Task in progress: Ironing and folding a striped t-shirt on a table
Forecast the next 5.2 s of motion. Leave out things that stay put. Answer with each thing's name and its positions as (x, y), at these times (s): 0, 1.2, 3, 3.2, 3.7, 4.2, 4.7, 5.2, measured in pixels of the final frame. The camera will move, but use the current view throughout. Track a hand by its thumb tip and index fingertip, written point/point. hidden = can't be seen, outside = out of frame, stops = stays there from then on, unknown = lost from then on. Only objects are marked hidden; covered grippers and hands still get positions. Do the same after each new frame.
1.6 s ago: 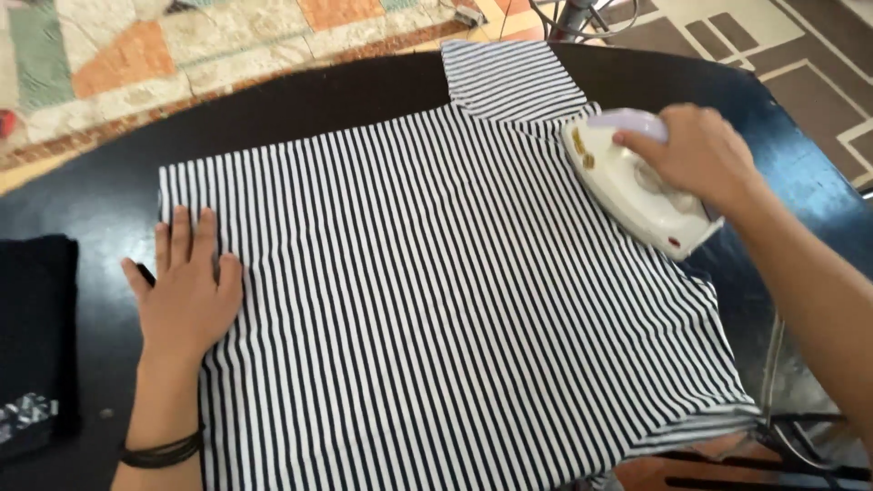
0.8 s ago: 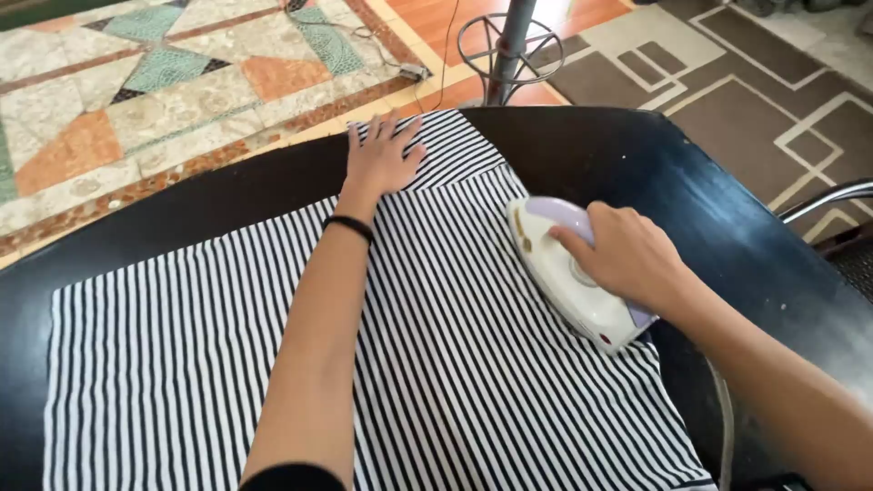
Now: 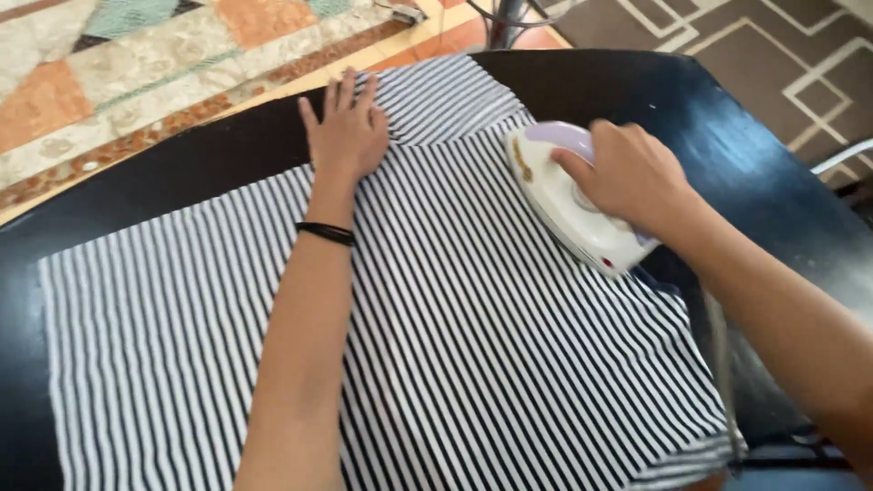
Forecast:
black and white striped t-shirt: (396, 334) (396, 334) (396, 334) (396, 334) (390, 352) (400, 350) (382, 316) (387, 325)
white and lilac clothes iron: (580, 195) (717, 316) (807, 239) stops
left hand: (376, 106)/(372, 75) (377, 106)/(371, 75) outside outside outside outside outside outside
right hand: (553, 148)/(598, 154) (720, 290)/(767, 301) outside (682, 481)/(697, 450) outside (830, 330)/(805, 315) (684, 297)/(700, 283) (695, 320)/(700, 297)

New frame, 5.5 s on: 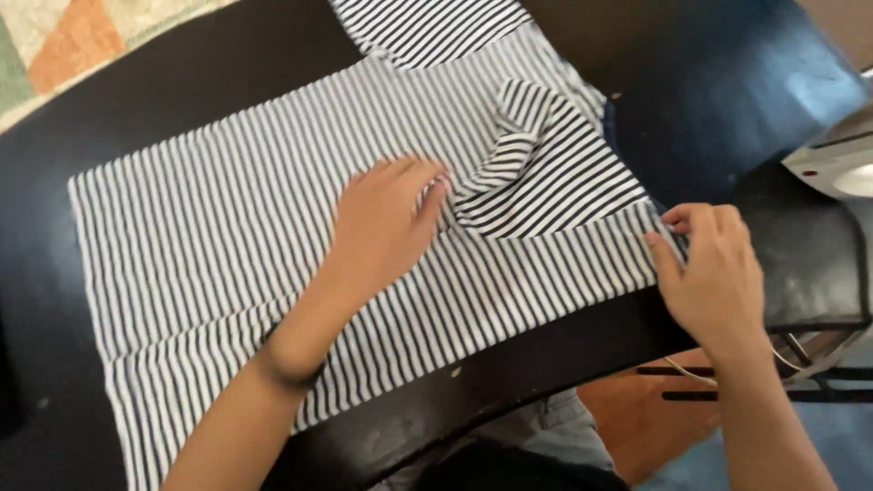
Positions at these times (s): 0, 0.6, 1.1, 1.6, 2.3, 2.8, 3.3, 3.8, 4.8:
black and white striped t-shirt: (375, 245) (394, 233) (398, 231) (388, 237) (389, 234) (388, 231) (384, 221) (359, 242) (359, 242)
left hand: (444, 186)/(446, 175) (508, 160)/(507, 164) (431, 130)/(413, 118) (526, 106)/(516, 85) (464, 116)/(427, 123) (395, 127)/(379, 112) (148, 340)/(137, 328) (128, 346)/(120, 357) (370, 367)/(356, 299)
right hand: (655, 235)/(671, 228) (656, 238)/(661, 215) (654, 241)/(659, 218) (654, 238)/(659, 219) (655, 238)/(661, 219) (659, 244)/(663, 222) (630, 201)/(623, 184) (487, 146)/(490, 96) (499, 270)/(526, 194)

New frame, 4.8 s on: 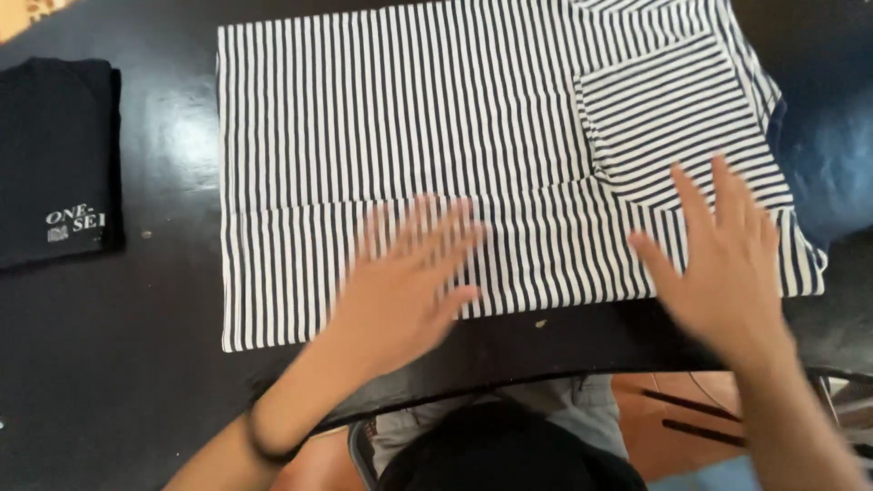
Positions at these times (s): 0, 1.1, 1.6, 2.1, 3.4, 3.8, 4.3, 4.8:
white and lilac clothes iron: outside outside outside (872, 177) (634, 270) (552, 226) (703, 252) (419, 226)
left hand: (482, 290)/(484, 221) (330, 275)/(292, 191) (273, 207)/(235, 165) (276, 214)/(249, 165) (275, 221)/(248, 167) (274, 219)/(248, 164) (259, 220)/(231, 168) (256, 218)/(233, 166)
right hand: (633, 233)/(678, 165) (751, 266)/(864, 223) outside (784, 226)/(830, 190) (591, 289)/(650, 272) (507, 224)/(561, 211) (677, 236)/(735, 226) (374, 235)/(449, 223)

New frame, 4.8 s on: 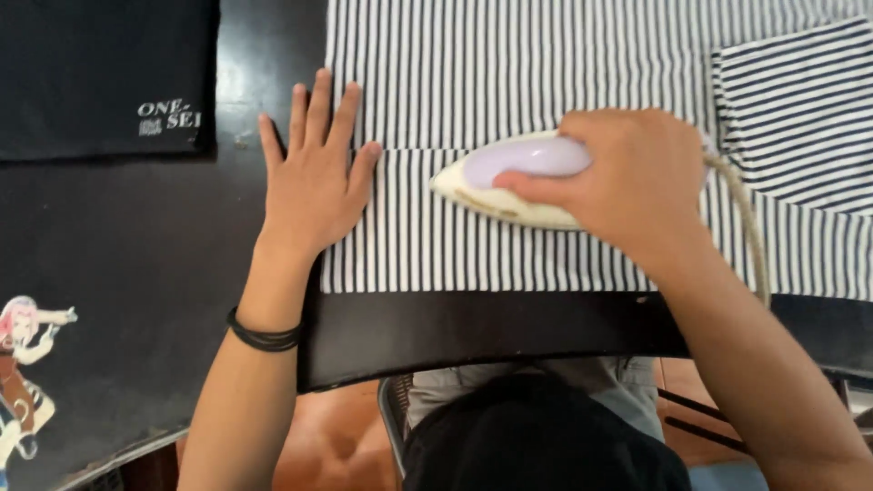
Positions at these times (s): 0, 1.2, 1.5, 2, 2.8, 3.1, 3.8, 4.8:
white and lilac clothes iron: (559, 180) (436, 251) (475, 265) (471, 254) (568, 255) (770, 261) outside outside
left hand: (375, 147)/(355, 86) (352, 133)/(326, 82) (357, 133)/(328, 81) (337, 130)/(324, 82) (342, 144)/(319, 85) (343, 145)/(321, 89) (338, 132)/(312, 91) (341, 142)/(300, 98)
right hand: (501, 184)/(583, 183) (386, 271)/(470, 254) (453, 266)/(539, 263) (429, 241)/(510, 240) (509, 267)/(577, 268) (718, 252)/(769, 241) (867, 158)/outside outside

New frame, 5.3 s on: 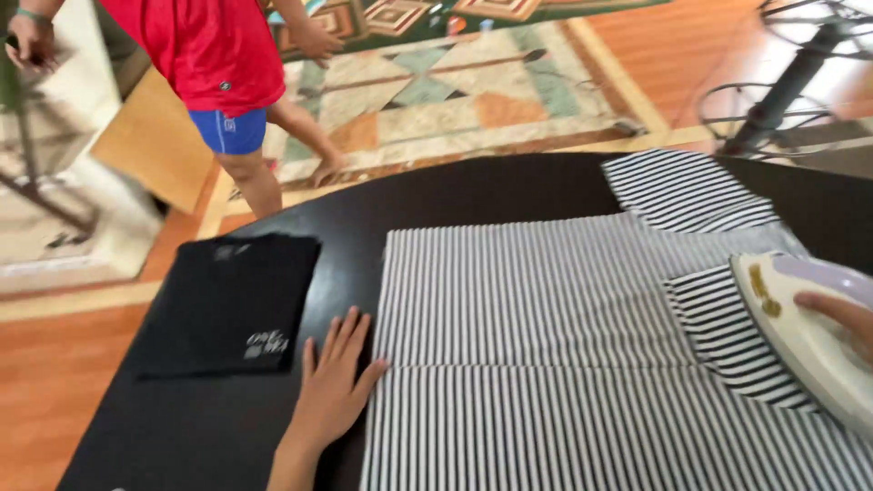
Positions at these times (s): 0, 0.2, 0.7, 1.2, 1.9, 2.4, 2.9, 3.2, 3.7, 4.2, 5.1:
white and lilac clothes iron: (854, 327) (855, 328) (858, 331) (868, 397) (782, 408) (787, 434) (637, 407) (787, 429) (697, 452) outside outside
left hand: (385, 354)/(369, 314) (382, 362)/(365, 318) (377, 355)/(359, 317) (365, 363)/(346, 318) (363, 352)/(340, 315) (377, 361)/(363, 316) (381, 357)/(373, 316) (376, 360)/(371, 319) (380, 353)/(374, 319) (376, 360)/(371, 324) (364, 366)/(361, 327)

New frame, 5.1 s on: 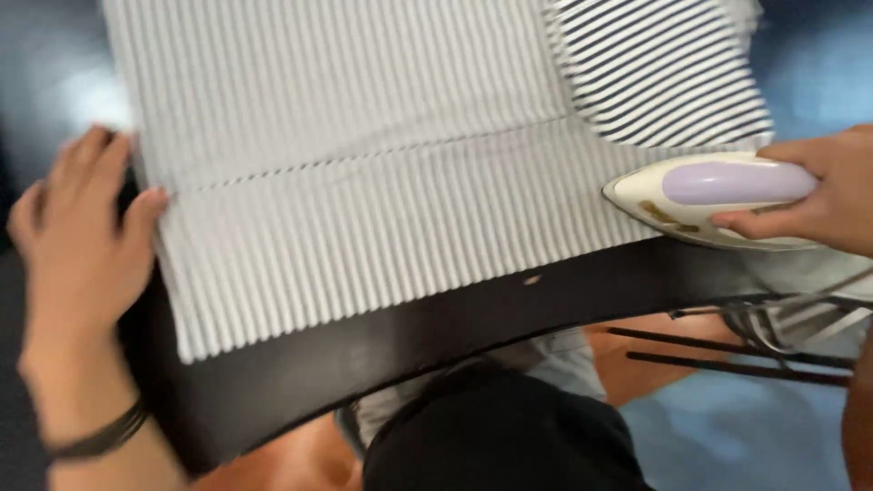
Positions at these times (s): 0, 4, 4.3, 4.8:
black and white striped t-shirt: (450, 116) (488, 114) (498, 134) (494, 94)
white and lilac clothes iron: (730, 199) outside stops
left hand: (156, 196)/(127, 138) (90, 131)/(57, 106) (211, 157)/(187, 100) (296, 103)/(258, 29)
right hand: (718, 221)/(764, 194) outside outside outside

